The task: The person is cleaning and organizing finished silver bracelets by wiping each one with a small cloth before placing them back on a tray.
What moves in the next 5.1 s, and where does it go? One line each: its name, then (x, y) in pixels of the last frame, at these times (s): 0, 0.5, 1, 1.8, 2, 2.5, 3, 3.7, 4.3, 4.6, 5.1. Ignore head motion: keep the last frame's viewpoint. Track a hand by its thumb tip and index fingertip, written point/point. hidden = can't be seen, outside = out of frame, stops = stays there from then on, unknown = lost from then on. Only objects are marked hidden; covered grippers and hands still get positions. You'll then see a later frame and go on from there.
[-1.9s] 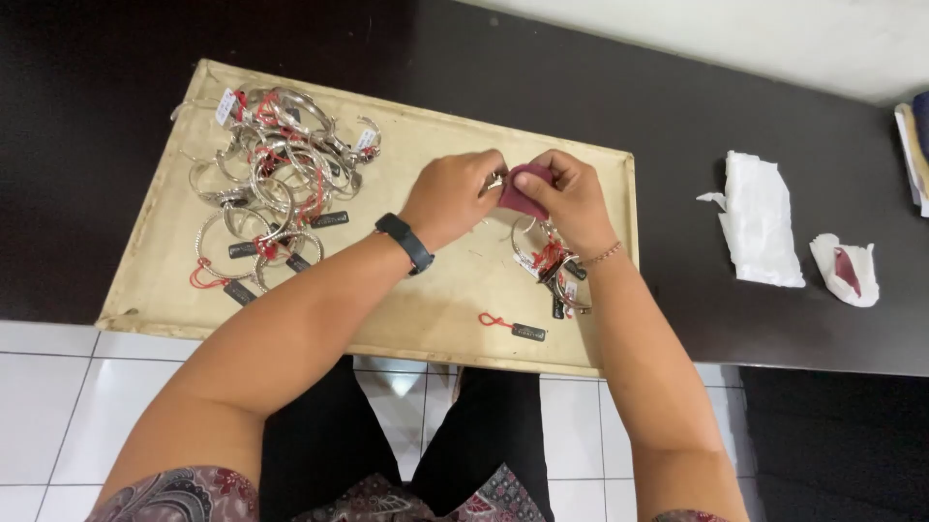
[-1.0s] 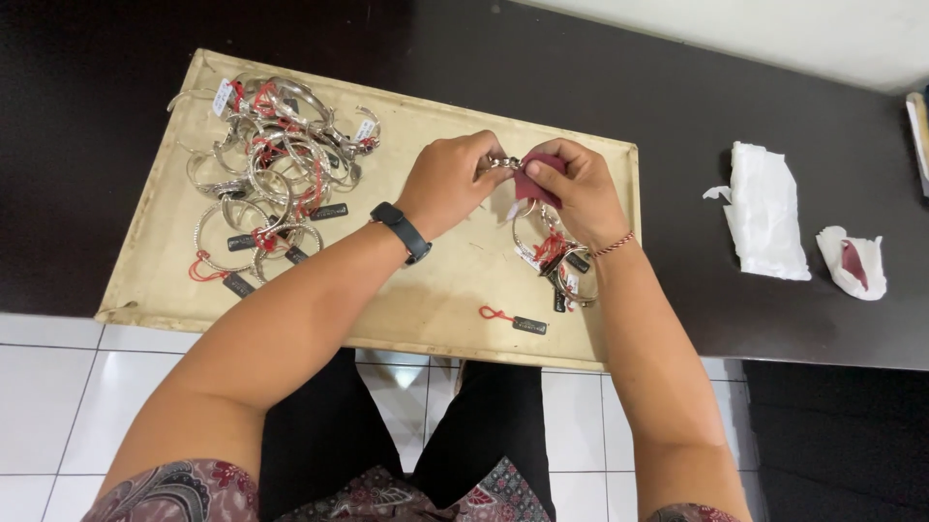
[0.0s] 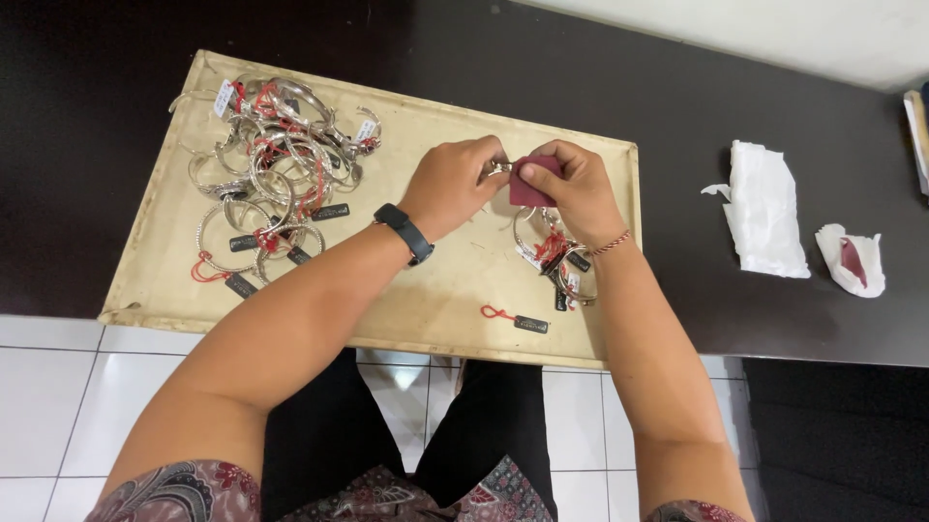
maroon polishing cloth: (533, 181) (541, 183) (569, 169) (541, 175) (551, 161) (540, 164) (545, 163) (542, 160) (555, 166) (525, 162) (530, 165)
silver bracelet with dark stones: (501, 167) (507, 165) (516, 157) (518, 154) (523, 152) (521, 171) (522, 164) (526, 172) (513, 158) (498, 165) (500, 167)
left hand: (506, 178)/(499, 166) (506, 172)/(500, 160) (509, 162)/(506, 160) (509, 140)/(515, 154) (515, 144)/(516, 155) (527, 190)/(520, 174) (524, 180)/(513, 168) (530, 192)/(522, 178) (521, 167)/(509, 157) (513, 169)/(523, 162) (510, 178)/(521, 167)
right hand: (514, 171)/(522, 165) (524, 165)/(529, 156) (567, 147)/(566, 139) (535, 166)/(538, 159) (552, 151)/(558, 145) (536, 153)/(537, 148) (543, 148)/(542, 143) (544, 148)/(545, 145) (552, 156)/(559, 132) (528, 157)/(534, 144) (524, 159)/(529, 151)

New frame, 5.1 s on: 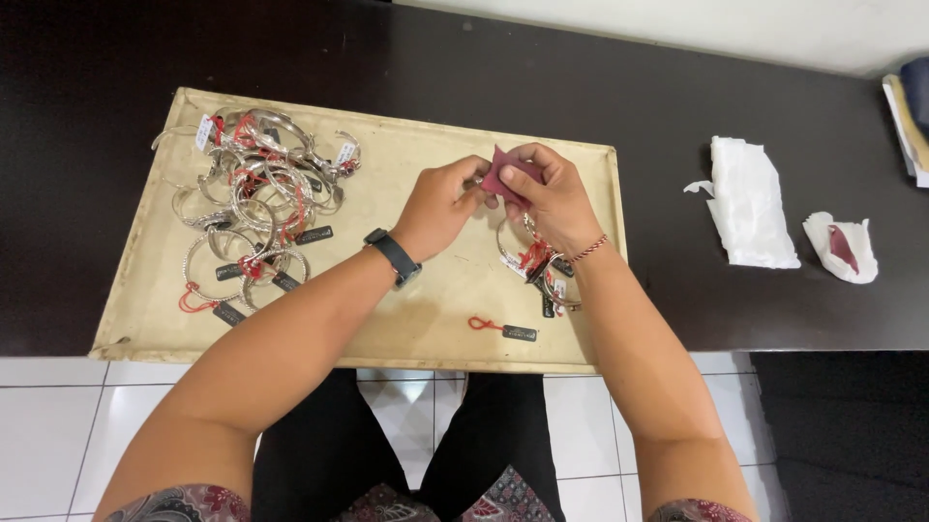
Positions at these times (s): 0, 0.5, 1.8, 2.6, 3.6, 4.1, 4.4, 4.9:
maroon polishing cloth: (508, 175) (508, 179) (508, 167) (509, 165) (513, 180) (528, 173) (515, 176) (510, 179)
silver bracelet with dark stones: (478, 180) (481, 176) (488, 177) (480, 172) (493, 153) stops
left hand: (488, 190)/(499, 178) (487, 181)/(498, 174) (492, 184)/(500, 179) (481, 175)/(490, 171) (484, 180)/(487, 164) (491, 175)/(490, 156) (496, 192)/(501, 168) (501, 191)/(499, 177)
right hand: (501, 170)/(506, 162) (501, 170)/(503, 153) (512, 157)/(509, 155) (506, 160)/(503, 155) (502, 165)/(501, 162) (527, 156)/(527, 149) (504, 167)/(514, 152) (500, 168)/(507, 161)

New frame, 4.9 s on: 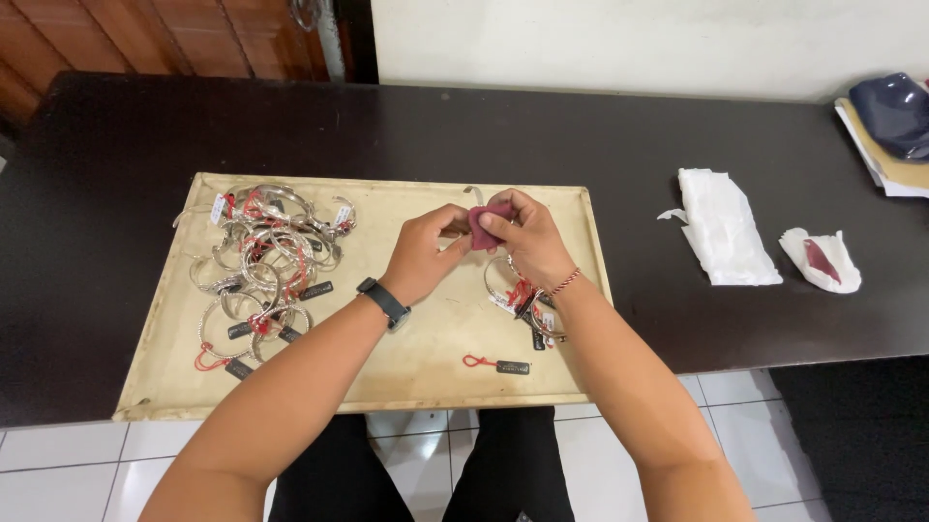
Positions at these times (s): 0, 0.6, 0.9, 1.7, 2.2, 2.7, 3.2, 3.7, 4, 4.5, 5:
silver bracelet with dark stones: (470, 209) (470, 210) (473, 213) (472, 214) (472, 216) (470, 222) (471, 213) (460, 220) (468, 234) (473, 214) (466, 212)
left hand: (480, 237)/(477, 225) (475, 230)/(473, 218) (481, 237)/(476, 226) (486, 235)/(478, 225) (477, 229)/(468, 217) (479, 236)/(472, 227) (469, 224)/(468, 204) (482, 230)/(475, 213) (485, 237)/(478, 225) (468, 224)/(470, 209) (471, 226)/(466, 209)

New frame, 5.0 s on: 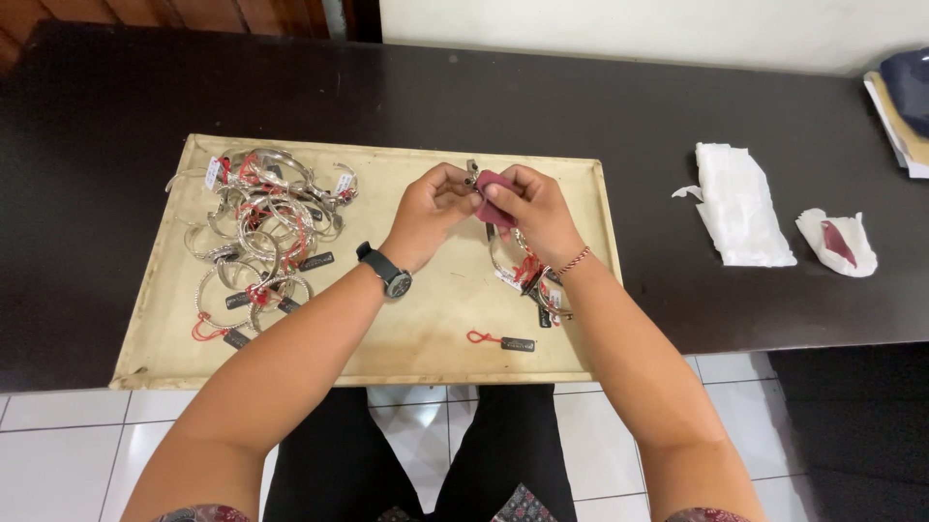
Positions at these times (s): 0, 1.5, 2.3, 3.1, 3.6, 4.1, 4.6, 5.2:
silver bracelet with dark stones: (475, 183) (468, 208) (462, 208) (461, 207) (461, 208) (465, 211) (466, 191) (462, 199)
left hand: (480, 198)/(474, 180) (490, 210)/(481, 203) (492, 216)/(483, 204) (489, 214)/(478, 204) (483, 214)/(477, 201) (494, 219)/(484, 206) (493, 206)/(478, 200) (486, 212)/(476, 199)

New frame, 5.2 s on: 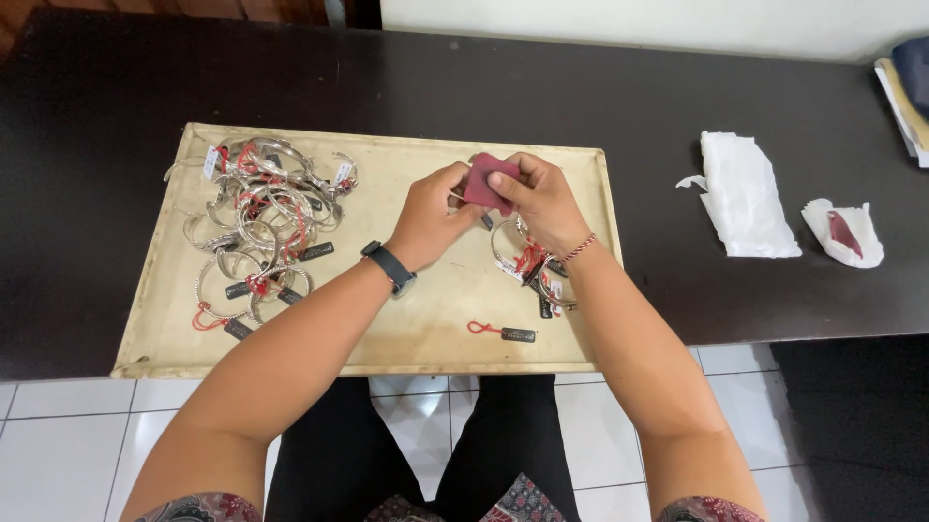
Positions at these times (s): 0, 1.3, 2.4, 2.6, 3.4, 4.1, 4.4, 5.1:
maroon polishing cloth: (489, 183) (488, 186) (508, 164) (512, 166) (542, 149) (562, 141) stops
silver bracelet with dark stones: (464, 190) (464, 196) (478, 164) (476, 164) (474, 163) (334, 178) (337, 178) (346, 178)
left hand: (488, 203)/(479, 190) (489, 203)/(478, 196) (477, 179)/(475, 165) (477, 177)/(473, 163) (469, 171)/(469, 157) (285, 192)/(320, 188) (402, 209)/(420, 200) (557, 293)/(553, 293)
right hand: (486, 176)/(493, 177) (489, 176)/(495, 178) (515, 160)/(517, 166) (521, 160)/(526, 160) (539, 144)/(548, 144) (561, 134)/(575, 151) stops

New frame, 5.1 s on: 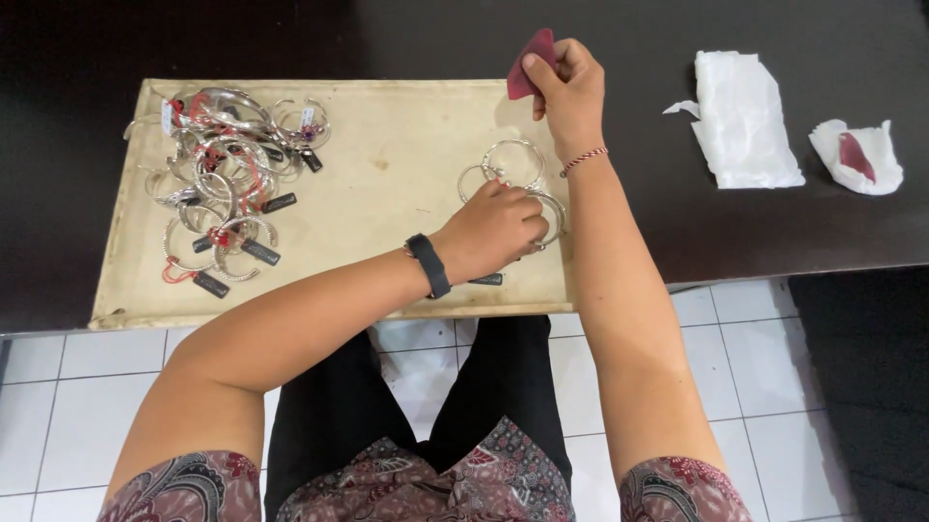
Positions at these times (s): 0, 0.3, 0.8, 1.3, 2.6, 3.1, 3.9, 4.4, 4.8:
maroon polishing cloth: (530, 64) (544, 58) (542, 59) (545, 60) (460, 127) (450, 137) (439, 150) (443, 139) (442, 151)
silver bracelet with purple stone: (543, 219) (543, 212) (515, 185) (518, 147) (427, 136) (420, 129) (415, 129) (419, 150) (417, 132)
left hand: (530, 235)/(525, 235) (527, 228)/(528, 215) (502, 177)/(516, 173) (511, 144)/(527, 131) (416, 116)/(423, 123) (407, 102)/(422, 124) (400, 99)/(400, 131) (418, 105)/(431, 143) (400, 96)/(409, 145)
right hand: (528, 56)/(545, 75) (542, 48)/(560, 71) (541, 51)/(559, 74) (544, 53)/(557, 72) (455, 121)/(468, 116) (435, 124)/(447, 139) (431, 138)/(430, 137) (430, 128)/(440, 135) (434, 134)/(438, 137)

